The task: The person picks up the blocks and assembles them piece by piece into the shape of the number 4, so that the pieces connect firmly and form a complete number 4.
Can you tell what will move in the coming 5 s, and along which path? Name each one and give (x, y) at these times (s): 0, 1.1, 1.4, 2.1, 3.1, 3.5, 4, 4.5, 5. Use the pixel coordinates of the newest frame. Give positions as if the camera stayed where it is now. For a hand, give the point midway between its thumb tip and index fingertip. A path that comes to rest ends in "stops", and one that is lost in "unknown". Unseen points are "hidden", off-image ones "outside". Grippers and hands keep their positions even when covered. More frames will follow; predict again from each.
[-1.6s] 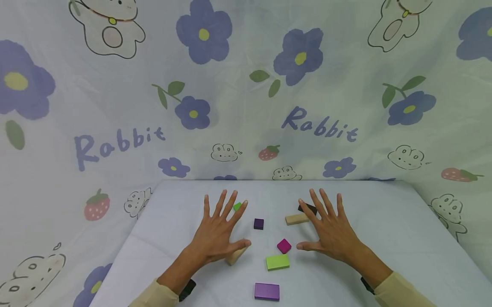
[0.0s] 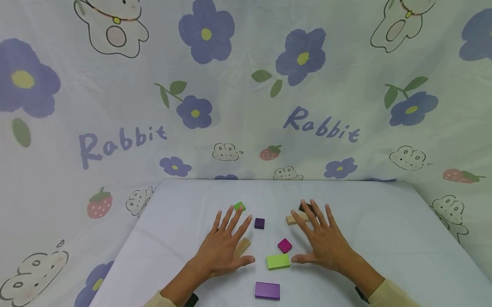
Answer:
left hand: (244, 239) (251, 255) (252, 257) (253, 264) (253, 279) (255, 285) (258, 289) (259, 294) (260, 295)
right hand: (285, 238) (278, 245) (277, 246) (273, 249) (268, 254) (267, 257) (265, 259) (265, 263) (265, 265)

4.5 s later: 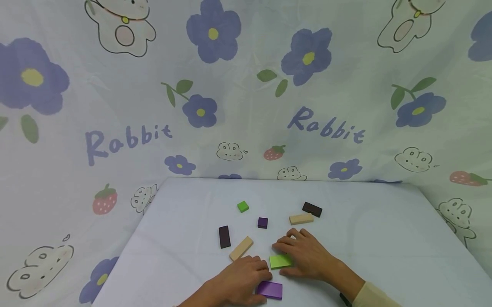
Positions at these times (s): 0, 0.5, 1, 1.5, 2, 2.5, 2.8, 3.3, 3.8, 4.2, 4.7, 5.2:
purple rectangular block: (270, 290) (270, 290) (269, 288) (265, 275) (262, 257) (266, 248) (268, 247) (271, 244) (274, 243) stops
left hand: (262, 293) (263, 294) (260, 290) (254, 276) (252, 258) (256, 247) (259, 245) (263, 242) (267, 242) stops
right hand: (267, 262) (268, 264) (270, 263) (275, 260) (278, 262) (277, 267) (276, 269) (275, 270) (279, 269) (275, 268) (273, 267) (278, 270)

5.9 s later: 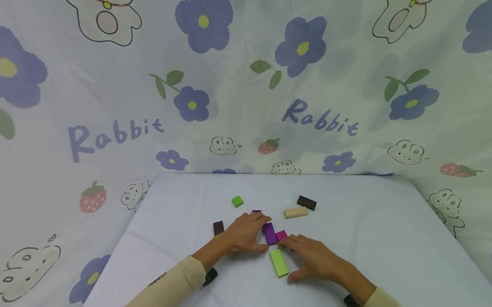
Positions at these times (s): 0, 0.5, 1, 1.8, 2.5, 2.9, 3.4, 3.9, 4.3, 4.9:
lime green rectangular block: (279, 263) (279, 263) (274, 260) (268, 252) stops
right hand: (273, 265) (272, 266) (269, 263) (264, 257) stops

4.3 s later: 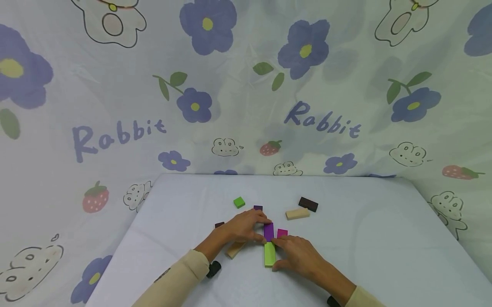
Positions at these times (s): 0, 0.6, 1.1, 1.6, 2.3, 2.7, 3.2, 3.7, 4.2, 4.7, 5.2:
magenta square block: (282, 234) (282, 234) (282, 234) (282, 234) (282, 234) (282, 234) (282, 234) (282, 234) (282, 234) (281, 229) (279, 221)
left hand: (261, 234) (260, 235) (261, 233) (263, 242) (264, 244) (263, 245) (263, 248) stops
right hand: (265, 258) (264, 259) (267, 256) (278, 246) (282, 242) (282, 241) (278, 237) (275, 237) (274, 238) (274, 233) (272, 225)

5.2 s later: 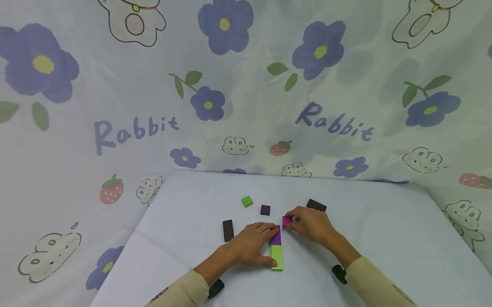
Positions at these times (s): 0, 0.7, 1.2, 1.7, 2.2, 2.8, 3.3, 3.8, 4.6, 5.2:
magenta square block: (288, 221) (281, 217) (276, 218) stops
right hand: (280, 225) (272, 219) (269, 221) (267, 223) (267, 223) (267, 223) (267, 222) (268, 221) (273, 219) (283, 218)

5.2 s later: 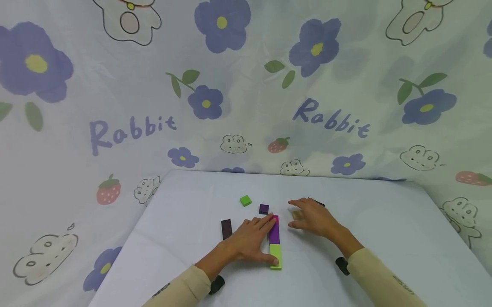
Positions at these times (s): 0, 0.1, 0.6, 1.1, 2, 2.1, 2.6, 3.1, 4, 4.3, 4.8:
right hand: (281, 216) (283, 216) (289, 214) (298, 209) (308, 204) (308, 203) (310, 201) (311, 201) (308, 200) (307, 201) (305, 204)

